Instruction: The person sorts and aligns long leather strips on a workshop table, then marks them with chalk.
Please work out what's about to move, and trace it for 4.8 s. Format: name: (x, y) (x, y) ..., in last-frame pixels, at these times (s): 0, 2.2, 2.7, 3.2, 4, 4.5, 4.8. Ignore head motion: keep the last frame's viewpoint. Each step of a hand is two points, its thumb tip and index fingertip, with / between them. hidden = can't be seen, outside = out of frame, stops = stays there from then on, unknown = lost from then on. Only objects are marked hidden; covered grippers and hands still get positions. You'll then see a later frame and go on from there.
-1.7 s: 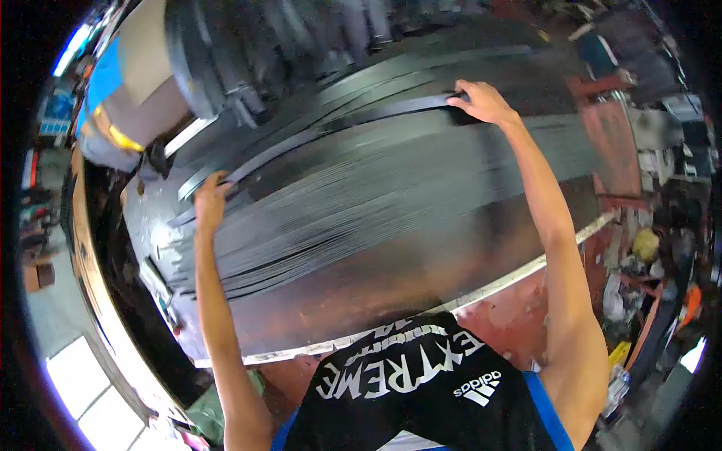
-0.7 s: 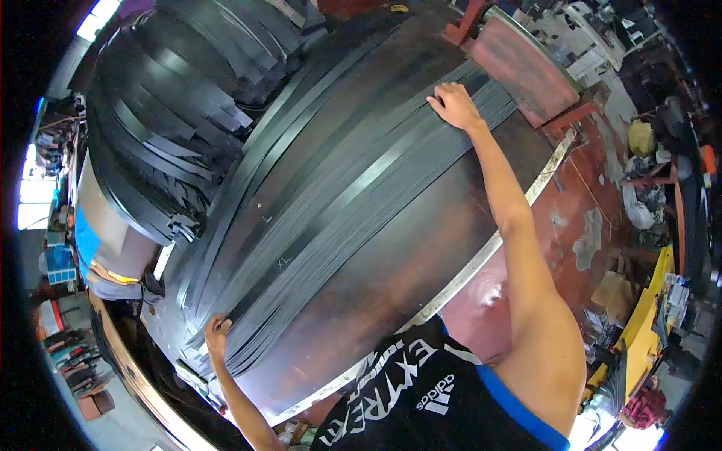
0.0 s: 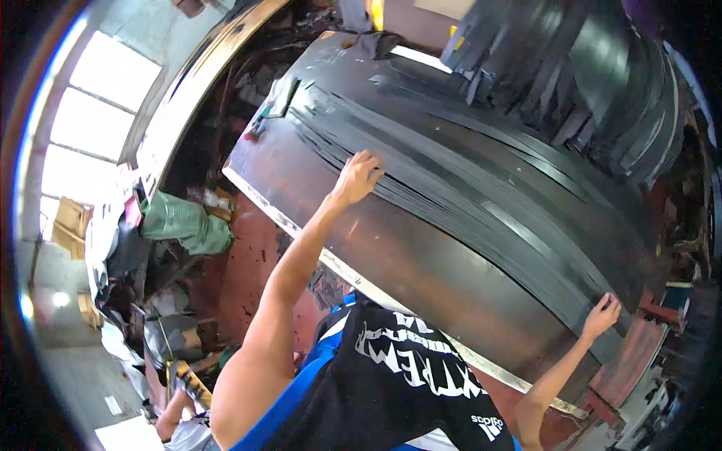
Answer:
thin bundle of black leather strips: hidden hidden hidden (416, 113) (444, 117) (447, 249) (415, 285)

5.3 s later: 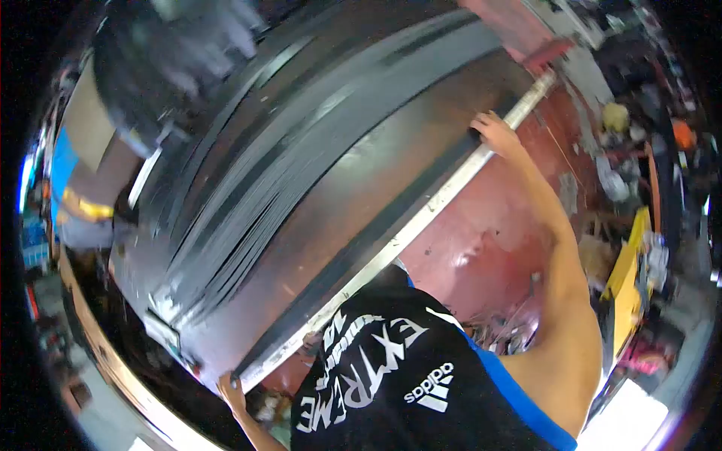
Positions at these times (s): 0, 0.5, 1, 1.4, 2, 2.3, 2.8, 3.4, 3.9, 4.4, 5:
thin bundle of black leather strips: (367, 242) (319, 294) (319, 310) stops
thick bundle of black leather strips: hidden hidden hidden (184, 245) (182, 234) (182, 233) (180, 230) (192, 213) (198, 201) (194, 181) (254, 97)
left hand: (238, 380)/(230, 372) (249, 366)/(238, 354) (190, 337)/(186, 333) (167, 286)/(158, 274) (162, 278)/(161, 269) (162, 277)/(161, 269) (164, 279)/(160, 269) (165, 282)/(155, 266) (167, 279)/(160, 267) (161, 253)/(150, 239) (98, 289)/(87, 275)
right hand: (484, 135)/(472, 123) (433, 190)/(418, 179) (267, 228)/(261, 221) (182, 257)/(170, 248) (191, 256)/(179, 244) (191, 256)/(179, 245) (194, 259)/(183, 258) (194, 262)/(180, 258) (190, 241)/(181, 227) (165, 248)/(161, 227) (310, 88)/(299, 73)

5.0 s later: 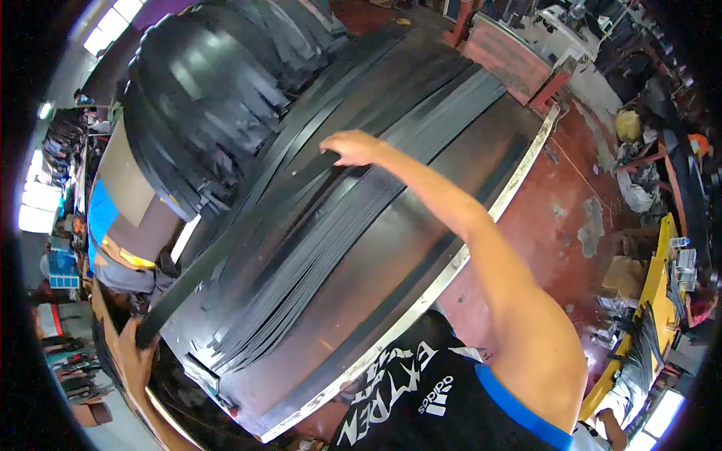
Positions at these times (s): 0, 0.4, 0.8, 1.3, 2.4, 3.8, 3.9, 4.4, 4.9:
thick bundle of black leather strips: (288, 192) (322, 183) (390, 257) (399, 294) (409, 278) (420, 292) (419, 293) (413, 308) (413, 308)
left hand: (151, 337)/(140, 325) (171, 411)/(158, 396) (263, 428)/(254, 422) (293, 420)/(283, 415) (286, 411)/(276, 403) (318, 386)/(309, 374) (318, 386)/(309, 374) (320, 385)/(308, 372) (259, 340)/(255, 336)
right hand: (334, 165)/(323, 151) (447, 83)/(435, 70) (511, 124)/(491, 110) (507, 170)/(492, 157) (503, 184)/(490, 173) (521, 170)/(505, 158) (518, 174)/(500, 161) (440, 222)/(433, 207) (400, 137)/(400, 132)

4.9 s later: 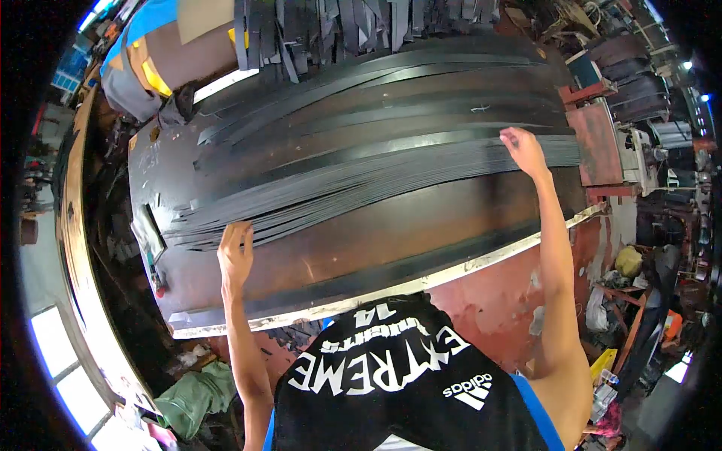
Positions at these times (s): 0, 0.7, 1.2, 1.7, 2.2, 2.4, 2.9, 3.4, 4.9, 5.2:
long black leather strip: (372, 115) (378, 135) (384, 142) (397, 140) (370, 150) (365, 147) hidden hidden hidden hidden
left hand: (250, 232)/(247, 225) (269, 146)/(268, 132) (269, 166)/(271, 160) (268, 173)/(274, 166) (267, 167)/(268, 162) (242, 170)/(244, 163) (212, 274)/(209, 267) (193, 261)/(193, 264) (189, 189)/(193, 186) (191, 196)/(192, 187)
right hand: (503, 138)/(503, 134) (497, 114)/(493, 101) (508, 117)/(505, 117) (514, 121)/(506, 119) (459, 126)/(454, 118) (370, 146)/(370, 134) (256, 182)/(254, 169) (212, 203)/(203, 188) (221, 205)/(213, 192) (222, 205)/(212, 191)

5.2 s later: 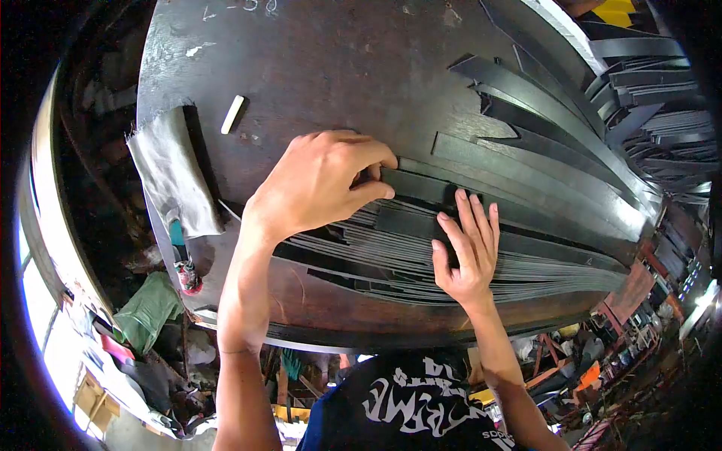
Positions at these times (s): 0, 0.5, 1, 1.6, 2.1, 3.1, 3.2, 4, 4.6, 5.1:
small bundle of black leather strips: (519, 229) (521, 223) (521, 224) (526, 221) (544, 214) (555, 195) (551, 213) (455, 279) (435, 278) (502, 302)
left hand: (382, 189)/(386, 162) (387, 163)/(387, 154) (381, 170)/(386, 164) (383, 181)/(387, 167) (425, 200)/(441, 177) (386, 429)/(398, 441) (358, 427)/(359, 437) (283, 370)/(278, 362) (287, 355)/(284, 349) (270, 335)/(264, 319)
right hand: (437, 238)/(441, 211) (438, 239)/(439, 213) (438, 238)/(442, 212) (442, 238)/(452, 213) (514, 227)/(517, 210) (644, 285)/(651, 281) (650, 297)/(657, 291) (588, 338)/(590, 335) (565, 331)/(577, 322) (561, 324)/(572, 314)

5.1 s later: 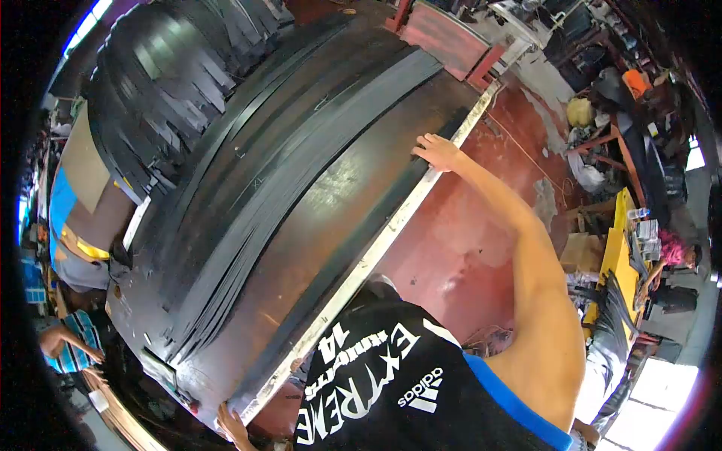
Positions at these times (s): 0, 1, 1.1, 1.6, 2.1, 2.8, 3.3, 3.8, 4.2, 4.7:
small bundle of black leather strips: (350, 255) (347, 258) (349, 256) (310, 313) (305, 327) (289, 340) (286, 341) (302, 324) (336, 279) (374, 211)
left hand: (234, 412)/(221, 403) (251, 394)/(236, 380) (251, 393)/(237, 381) (260, 407)/(247, 395) (285, 361)/(275, 350) (262, 389)/(254, 380) (247, 395)/(240, 384) (238, 409)/(233, 401) (258, 387)/(248, 374) (275, 352)/(268, 340)
right hand: (432, 166)/(414, 151) (431, 164)/(418, 154) (432, 165)/(419, 154) (432, 169)/(416, 157) (389, 232)/(371, 221) (375, 243)/(360, 233) (376, 242)/(360, 232) (377, 241)/(361, 230) (390, 222)/(377, 214) (424, 156)/(426, 154)

